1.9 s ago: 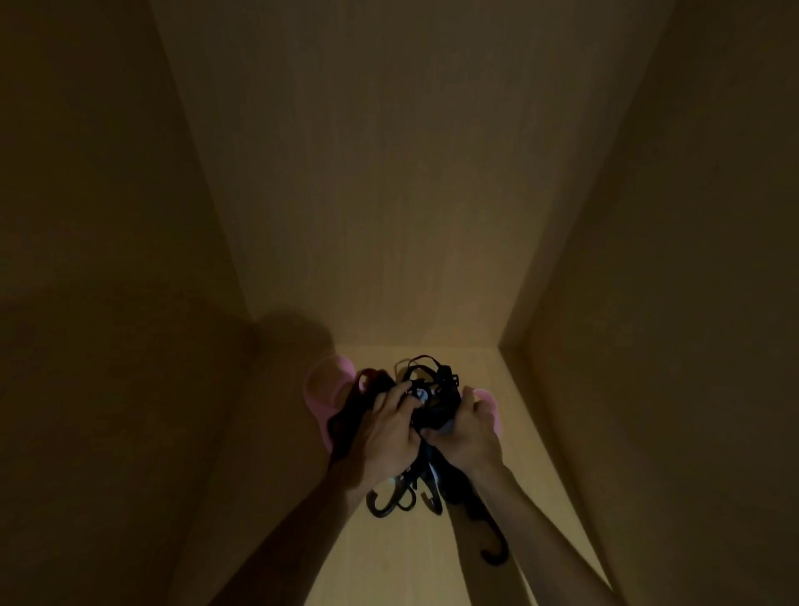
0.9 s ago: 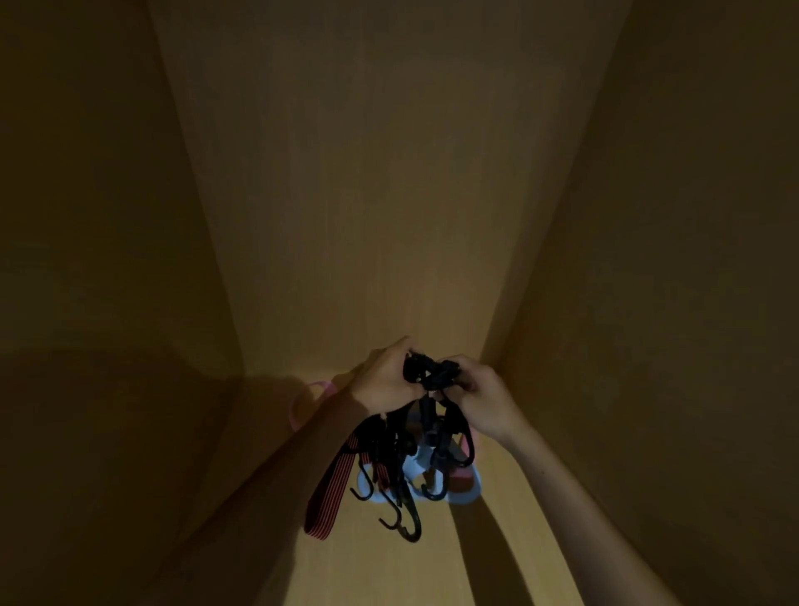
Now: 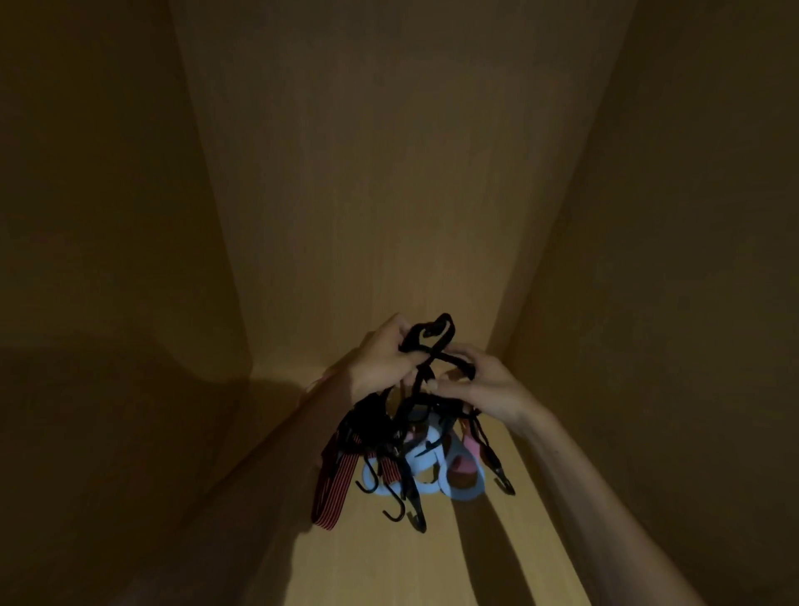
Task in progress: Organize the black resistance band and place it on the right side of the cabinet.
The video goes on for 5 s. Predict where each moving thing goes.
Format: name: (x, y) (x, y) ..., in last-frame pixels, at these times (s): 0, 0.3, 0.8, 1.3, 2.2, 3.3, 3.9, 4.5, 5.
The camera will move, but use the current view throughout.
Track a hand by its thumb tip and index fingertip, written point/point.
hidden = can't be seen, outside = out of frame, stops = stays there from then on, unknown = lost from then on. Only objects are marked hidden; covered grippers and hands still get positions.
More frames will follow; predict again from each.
black resistance band with hooks: (428, 344) (429, 346) (438, 353) (434, 353) (498, 468) (564, 537) stops
black resistance band with hooks: (447, 410) (447, 410) (447, 410) (447, 410) (447, 410) (447, 410) (449, 398) (481, 362) (438, 407)
left hand: (428, 347)/(419, 345) (432, 368)/(430, 345) (429, 364)/(419, 362) (414, 346)/(413, 347) (466, 420)/(463, 401) (427, 480)/(431, 473) (407, 427)/(397, 412) (429, 362)/(427, 372) (423, 355)/(421, 356)
right hand: (426, 381)/(433, 348) (445, 382)/(444, 391) (447, 353)/(448, 363) (440, 380)/(447, 386) (492, 480)/(488, 488) (492, 479)/(499, 452) (459, 410)/(456, 415) (490, 345)/(480, 355) (386, 443)/(403, 447)

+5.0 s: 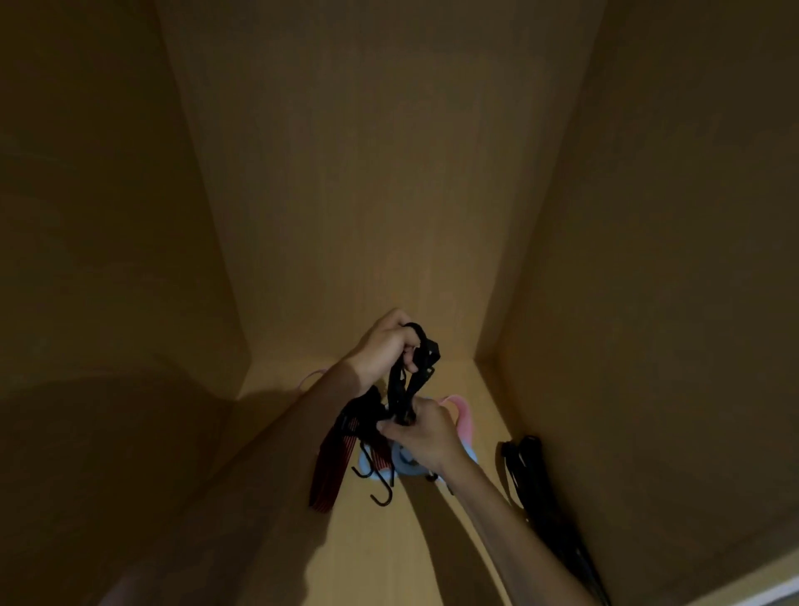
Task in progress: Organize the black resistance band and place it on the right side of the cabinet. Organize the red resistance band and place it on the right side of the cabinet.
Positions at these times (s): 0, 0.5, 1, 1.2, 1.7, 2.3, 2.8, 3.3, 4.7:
black resistance band with hooks: (412, 372) (420, 410) (531, 463) (527, 479) (507, 471) (500, 474) (470, 459) stops
black resistance band with hooks: (362, 419) (362, 419) (362, 419) (362, 419) (362, 419) (362, 419) (367, 399) (342, 424) (239, 370)
red striped resistance band: (335, 460) (335, 460) (335, 460) (335, 460) (335, 460) (335, 460) (335, 460) (328, 435) (264, 439)
blue resistance band with loops: (409, 457) (409, 457) (409, 457) (409, 457) (409, 457) (409, 457) (409, 457) (389, 424) (228, 497)
pink resistance band with loops: (456, 419) (456, 419) (456, 419) (456, 419) (456, 419) (456, 419) (456, 419) (456, 419) (310, 425)
left hand: (412, 339)/(410, 339) (382, 359)/(387, 359) (441, 414)/(437, 405) (425, 432)/(429, 428) (406, 436)/(408, 435) (401, 440)/(405, 438) (354, 412)/(361, 403) (338, 449)/(340, 424) (288, 384)/(280, 381)
right hand: (378, 426)/(395, 429) (419, 443)/(416, 451) (530, 473)/(544, 484) (523, 502)/(548, 490) (505, 541)/(511, 505) (524, 575)/(497, 520) (470, 492)/(464, 465) (391, 431)/(415, 391) (320, 425)/(314, 433)

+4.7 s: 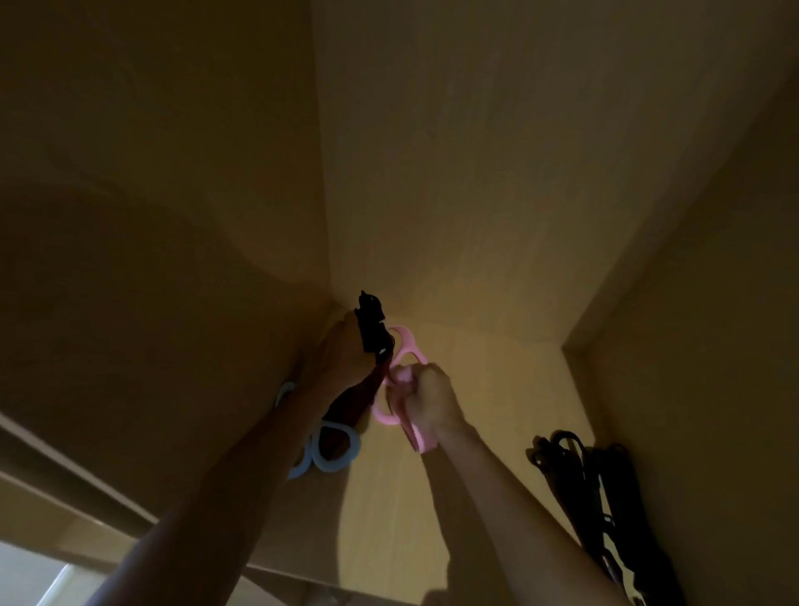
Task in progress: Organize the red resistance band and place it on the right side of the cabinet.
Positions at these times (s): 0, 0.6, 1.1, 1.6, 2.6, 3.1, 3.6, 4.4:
black resistance band with hooks: (372, 327) (404, 300) (456, 280) (467, 314) (478, 360) (484, 366) (509, 319) (486, 345)
pink resistance band with loops: (402, 387) (414, 407) (428, 419) stops
left hand: (377, 339)/(369, 333) (403, 295)/(408, 295) (404, 290)/(413, 287) (432, 340)/(433, 328) (383, 353)/(374, 342) (457, 388)/(465, 353) (457, 328)/(461, 327) (454, 293)/(462, 285)
right hand: (402, 385)/(395, 392) (431, 343)/(425, 340) (457, 307)/(470, 308) (474, 332)/(482, 341) (551, 363)/(559, 374) (512, 325)/(523, 331) (557, 329)/(552, 334) (471, 381)/(464, 374)

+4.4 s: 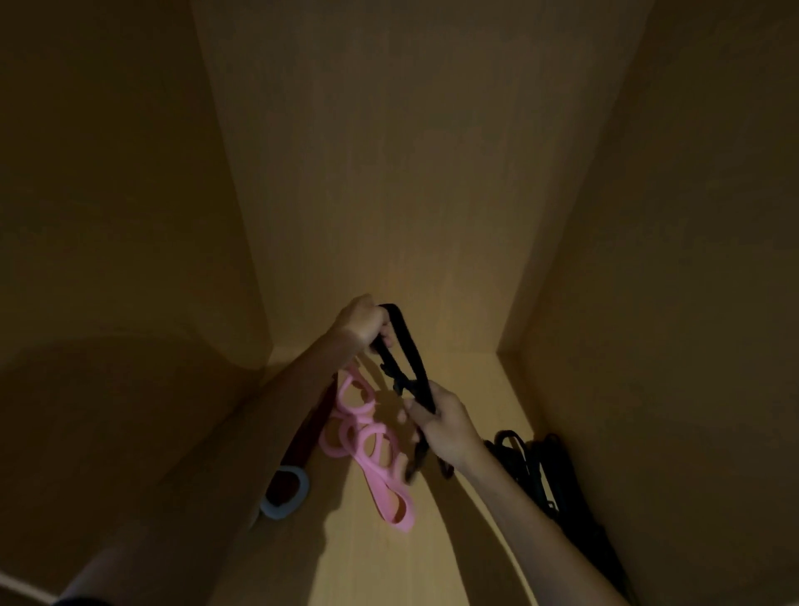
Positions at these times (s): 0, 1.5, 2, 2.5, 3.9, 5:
black resistance band with hooks: (407, 362) (494, 470) (488, 466) (485, 475) stops
red striped resistance band: (306, 440) (306, 440) (306, 440) (302, 402) (280, 348) (348, 333)
pink resistance band with loops: (367, 444) (367, 444) (367, 444) (352, 431) (337, 458) (337, 458)
left hand: (379, 319)/(386, 310) (455, 461)/(473, 452) (440, 450)/(456, 459) (329, 420)/(322, 428) (313, 364)/(311, 363) (353, 359)/(354, 329)
right hand: (404, 398)/(397, 393) (496, 556)/(497, 508) (475, 542)/(483, 497) (363, 475)/(368, 443) (313, 387)/(310, 369) (370, 324)/(359, 323)

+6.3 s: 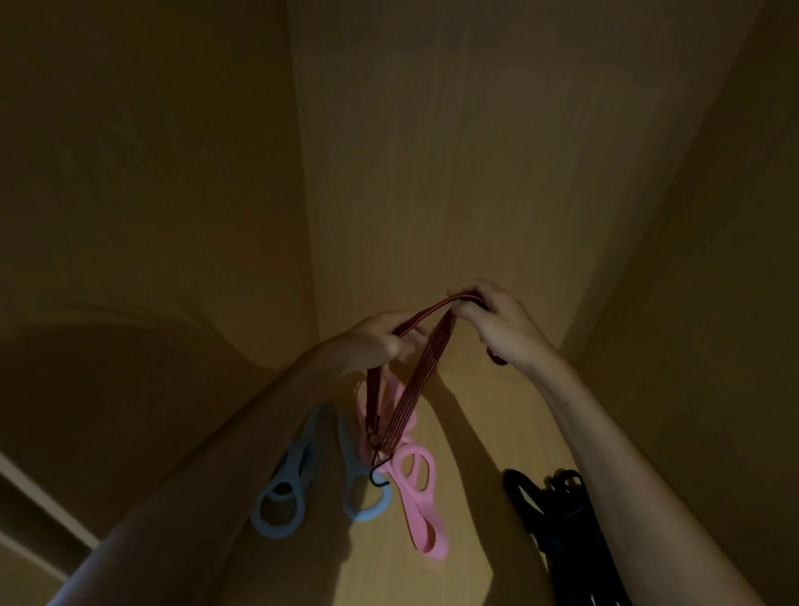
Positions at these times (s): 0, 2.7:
red striped resistance band: (431, 331) (506, 512)
left hand: (401, 347)/(430, 337) (404, 467)/(410, 462)
right hand: (454, 298)/(444, 292) (497, 543)/(529, 515)

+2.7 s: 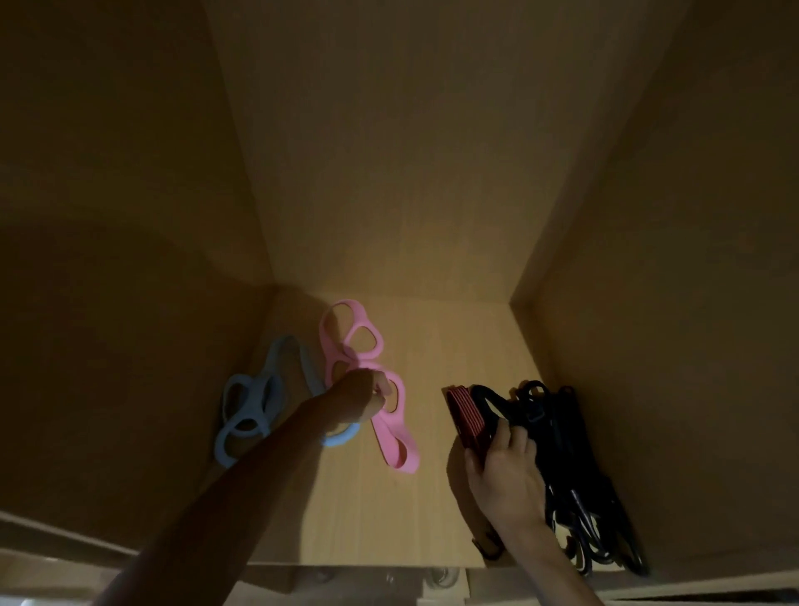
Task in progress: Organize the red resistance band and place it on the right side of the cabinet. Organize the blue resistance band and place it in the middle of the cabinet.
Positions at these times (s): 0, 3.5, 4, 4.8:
red striped resistance band: (474, 431) (472, 467) stops
blue resistance band with loops: (268, 400) (289, 372) (317, 335) (349, 258)
left hand: (373, 395)/(379, 390) (306, 329)/(310, 341) (346, 265)/(341, 282) (351, 174)/(355, 146)
right hand: (466, 456)/(497, 428) (370, 321)/(348, 319) (390, 247)/(391, 264) (395, 222)/(374, 215)

